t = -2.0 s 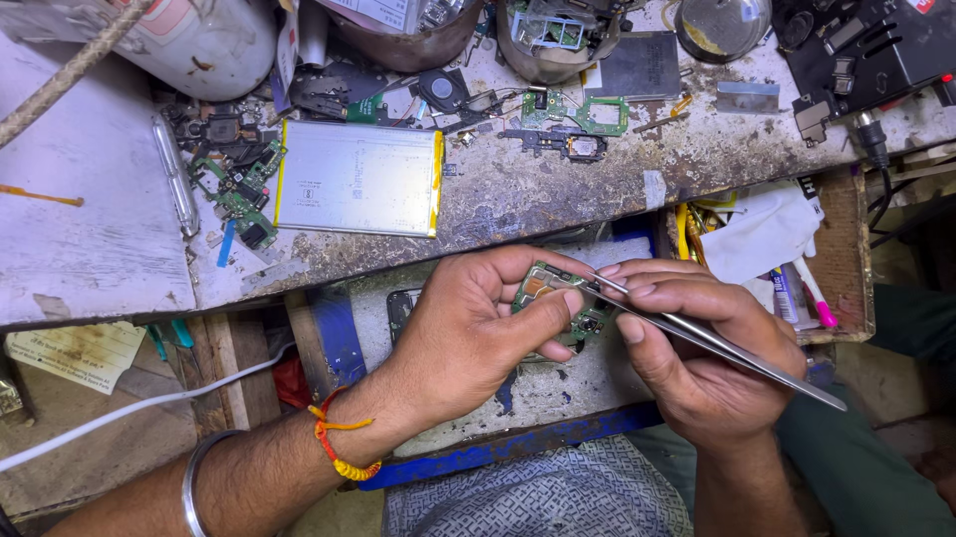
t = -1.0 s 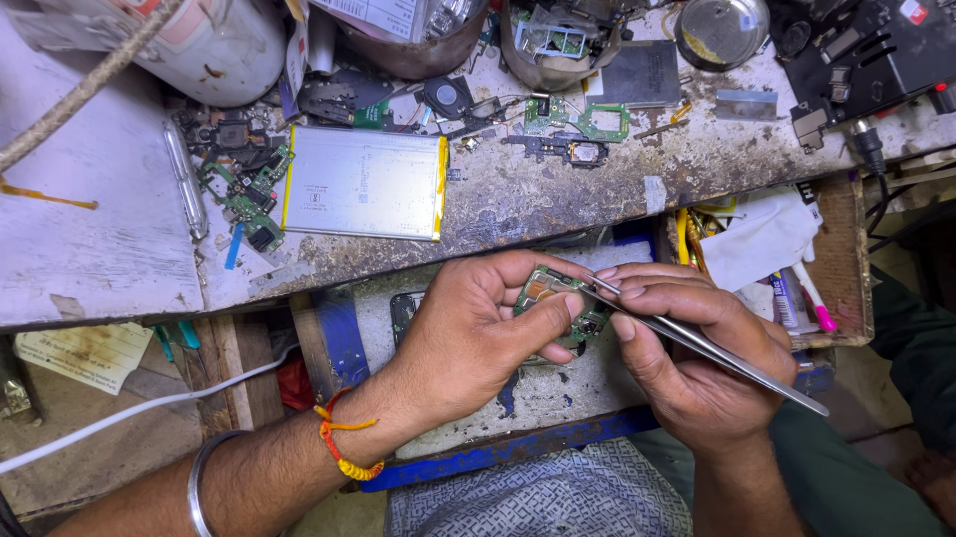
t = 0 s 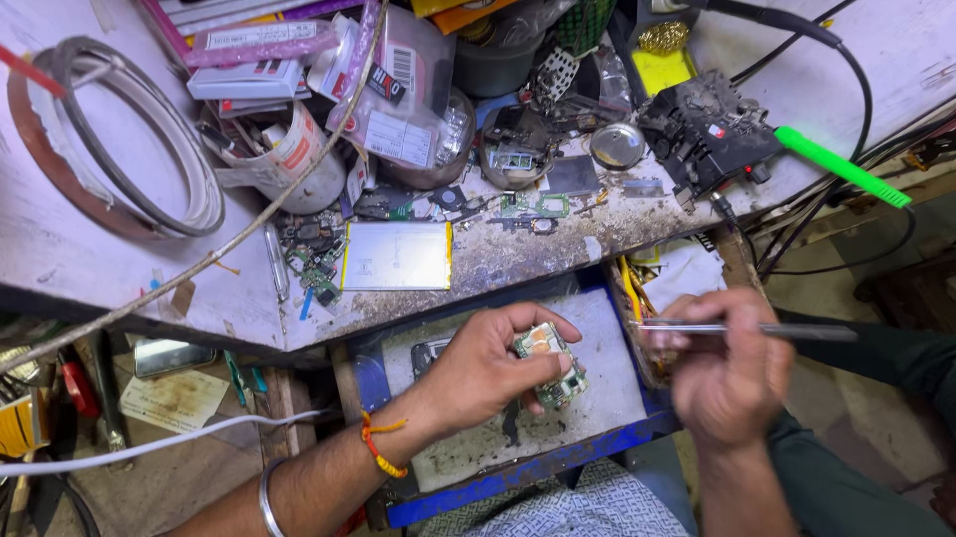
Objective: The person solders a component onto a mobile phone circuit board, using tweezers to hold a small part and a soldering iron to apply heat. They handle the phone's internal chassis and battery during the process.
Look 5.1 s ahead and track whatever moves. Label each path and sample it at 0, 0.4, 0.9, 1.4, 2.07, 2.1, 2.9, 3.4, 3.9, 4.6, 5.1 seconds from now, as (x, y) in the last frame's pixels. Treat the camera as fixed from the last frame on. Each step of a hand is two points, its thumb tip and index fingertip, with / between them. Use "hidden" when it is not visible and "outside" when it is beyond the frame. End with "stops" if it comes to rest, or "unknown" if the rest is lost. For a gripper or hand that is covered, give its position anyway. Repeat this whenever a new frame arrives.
green phone circuit board: (548, 364) (554, 345) (602, 418) (585, 453) (550, 400) (550, 398) (597, 325) (583, 329) (636, 310) (679, 311) (690, 265)
metal tweezers: (744, 330) (686, 310) (676, 327) (676, 327) (676, 327) (676, 327) (676, 327) (676, 327) (676, 327) hidden hidden
phone chassis with orange flex cable: (481, 370) (481, 370) (481, 370) (481, 370) (491, 362) (489, 361) (469, 390) (521, 384) (576, 324) (580, 352) (574, 354)
left hand: (566, 362)/(574, 345) (569, 355)/(569, 329) (587, 455)/(596, 433) (590, 497)/(609, 483) (507, 421)/(494, 330) (505, 420)/(491, 328) (500, 450)/(449, 354) (545, 398)/(532, 331) (584, 339)/(597, 267) (577, 355)/(599, 298) (580, 351)/(600, 306)
right hand: (748, 317)/(701, 331) (727, 309)/(706, 292) (752, 347)/(725, 343) (583, 412)/(569, 414) (563, 428)/(562, 403) (564, 428)/(563, 403) (603, 383)/(613, 335) (591, 383)/(599, 338) (593, 376)/(618, 326) (702, 346)/(697, 318) (713, 281)/(748, 225)

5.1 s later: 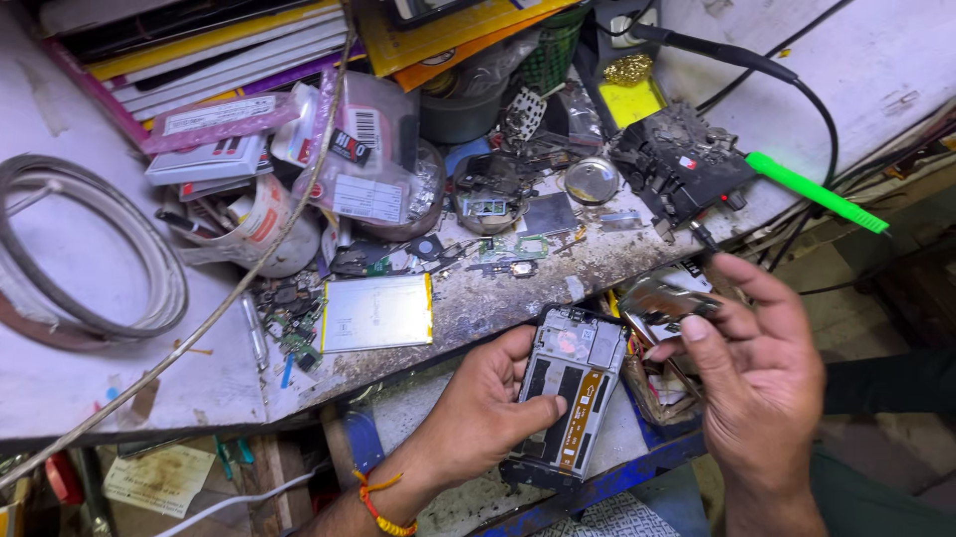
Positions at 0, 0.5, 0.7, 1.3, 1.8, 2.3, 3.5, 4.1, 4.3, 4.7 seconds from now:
green phone circuit board: (666, 306) (644, 323) (649, 325) (680, 323) (595, 351) (580, 353) stops
phone chassis with orange flex cable: (565, 397) (564, 410) stops
left hand: (564, 401)/(582, 351) (573, 402)/(588, 363) (573, 402)/(589, 362) (570, 409)/(590, 372) (568, 409)/(585, 369) stops
right hand: (691, 322)/(721, 261) (678, 329)/(681, 287) (687, 331)/(690, 294) (676, 338)/(703, 277) (609, 361)/(605, 313) (597, 366)/(595, 328) (588, 361)/(590, 328) (602, 364)/(603, 333) (596, 364)/(599, 335) (595, 361)/(600, 334)

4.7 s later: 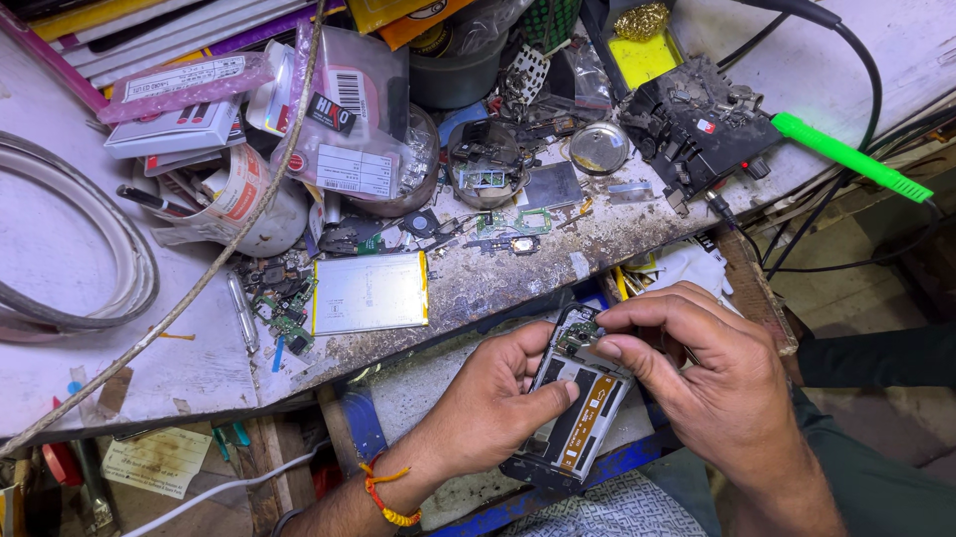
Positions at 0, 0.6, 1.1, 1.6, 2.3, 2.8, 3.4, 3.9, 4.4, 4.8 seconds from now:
green phone circuit board: (584, 334) (598, 336) (576, 338) (577, 346) (574, 354) (562, 364) (574, 343) stops
phone chassis with orange flex cable: (568, 400) (575, 395) (568, 400) (567, 402) (565, 403) (551, 419) (561, 393) (561, 397) (556, 402) (562, 406)
left hand: (573, 391)/(593, 348) (573, 386)/(590, 344) (568, 357)/(579, 335) (570, 353)/(582, 349) (575, 364)/(576, 357) (565, 357)/(563, 363) (564, 361)/(575, 345) (568, 362)/(577, 347) (548, 338)/(564, 345) (565, 371)/(567, 352)
right hand: (606, 346)/(612, 317) (695, 301)/(699, 269) (638, 344)/(620, 311) (626, 357)/(615, 321) (615, 362)/(608, 333) (602, 372)/(595, 342) (613, 356)/(604, 327) (607, 350)/(606, 339) (608, 348)/(599, 330) (611, 346)/(600, 330)

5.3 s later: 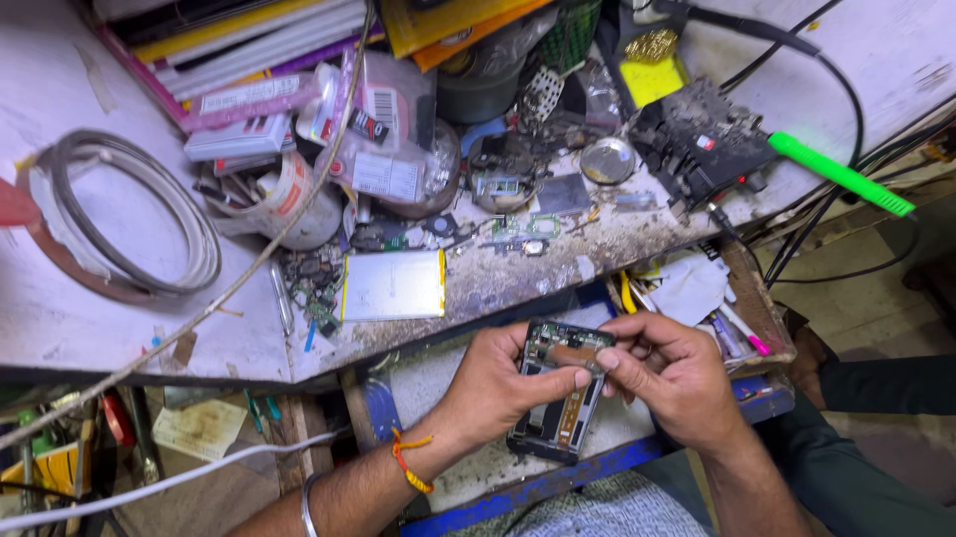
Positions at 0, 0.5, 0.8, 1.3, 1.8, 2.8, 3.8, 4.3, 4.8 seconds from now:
green phone circuit board: (568, 348) (570, 349) (571, 349) (583, 334) (552, 393) (525, 403) stops
phone chassis with orange flex cable: (559, 392) (559, 395) (560, 398) (563, 373) (503, 414) (474, 416) stops
silver phone battery with yellow edges: (393, 285) (393, 285) (393, 285) (393, 285) (393, 285) (416, 310) (496, 481) (606, 438) (536, 485)
left hand: (581, 377)/(584, 360) (584, 376)/(582, 367) (589, 376)/(586, 364) (605, 430)/(537, 304) (503, 461)/(483, 371) (429, 372)/(431, 339) (474, 462)/(503, 420) (599, 452)/(573, 400) outside/(517, 473)
right hand: (610, 357)/(602, 334) (609, 358)/(600, 337) (612, 359)/(604, 339) (620, 348)/(611, 328) (627, 345)/(610, 319) (622, 354)/(605, 337) (619, 368)/(611, 341) (623, 466)/(615, 416) (567, 506)/(546, 465)

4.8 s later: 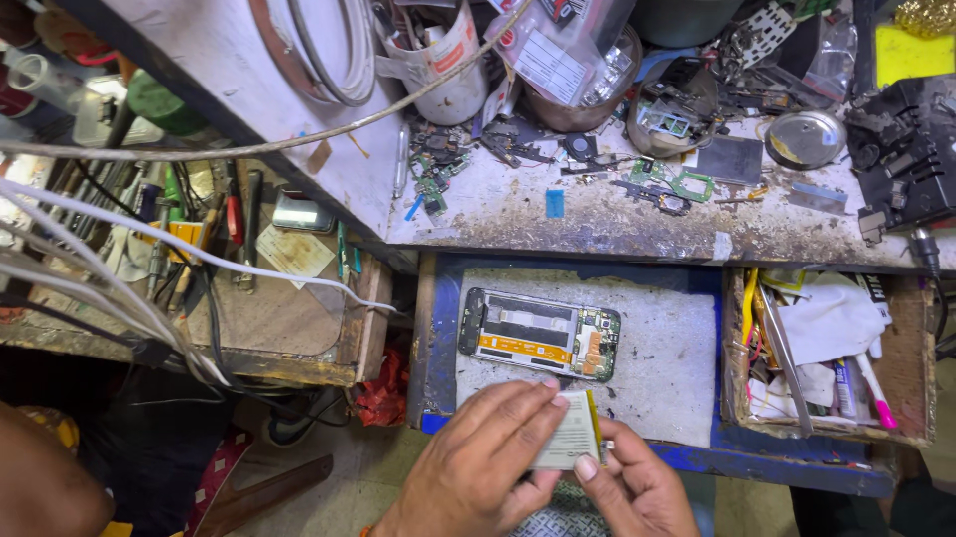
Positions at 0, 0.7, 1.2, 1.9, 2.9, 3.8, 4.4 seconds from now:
green phone circuit board: (597, 343) (597, 343) (597, 343) (594, 348) (596, 332) (614, 332) (612, 328)
phone chassis with orange flex cable: (539, 334) (539, 334) (539, 334) (541, 340) (576, 387) (562, 338) (558, 333)
silver phone battery with yellow edges: (560, 430) (533, 337) (528, 336) (531, 339) (567, 414) (542, 344) (539, 333)
small blue rectangular film: (554, 203) (554, 203) (554, 203) (554, 203) (554, 203) (554, 203) (467, 166)
left hand: (553, 474)/(560, 399) (521, 378)/(551, 312) (523, 360)/(527, 286) (541, 384)/(549, 285) (605, 421)/(573, 328) (570, 337)/(586, 298) (561, 261)/(486, 154)
right hand: (582, 462)/(575, 418) (625, 406)/(615, 384) (623, 406)/(615, 386) (627, 401)/(620, 380) (627, 390)/(612, 392) (609, 403)/(608, 410) (615, 409)/(605, 413)

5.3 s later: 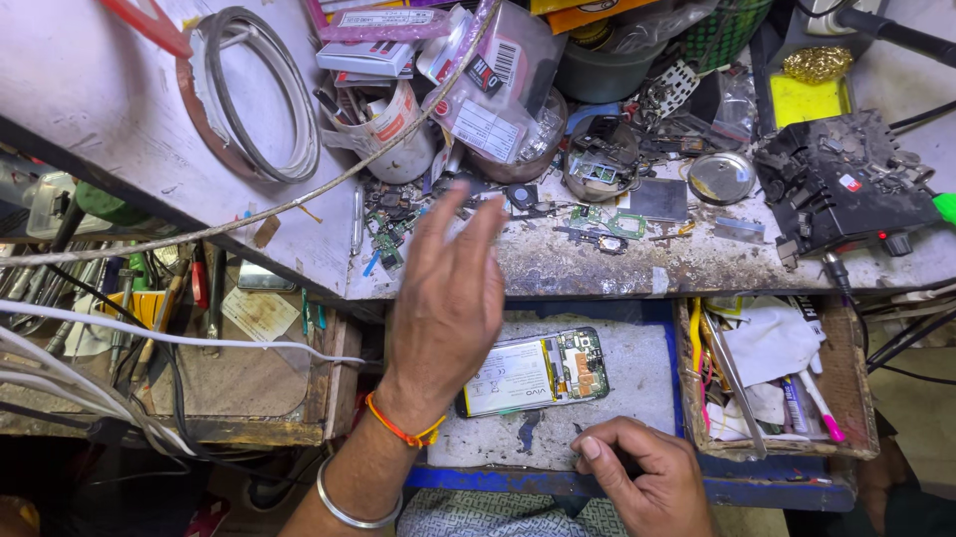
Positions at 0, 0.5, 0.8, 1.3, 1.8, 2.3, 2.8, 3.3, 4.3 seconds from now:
left hand: (488, 251)/(493, 196) (514, 271)/(536, 195) (539, 277)/(569, 206) (545, 269)/(572, 174) (520, 280)/(553, 217) (479, 282)/(500, 210) (478, 294)/(497, 228) (472, 296)/(492, 233) (514, 317)/(515, 263)

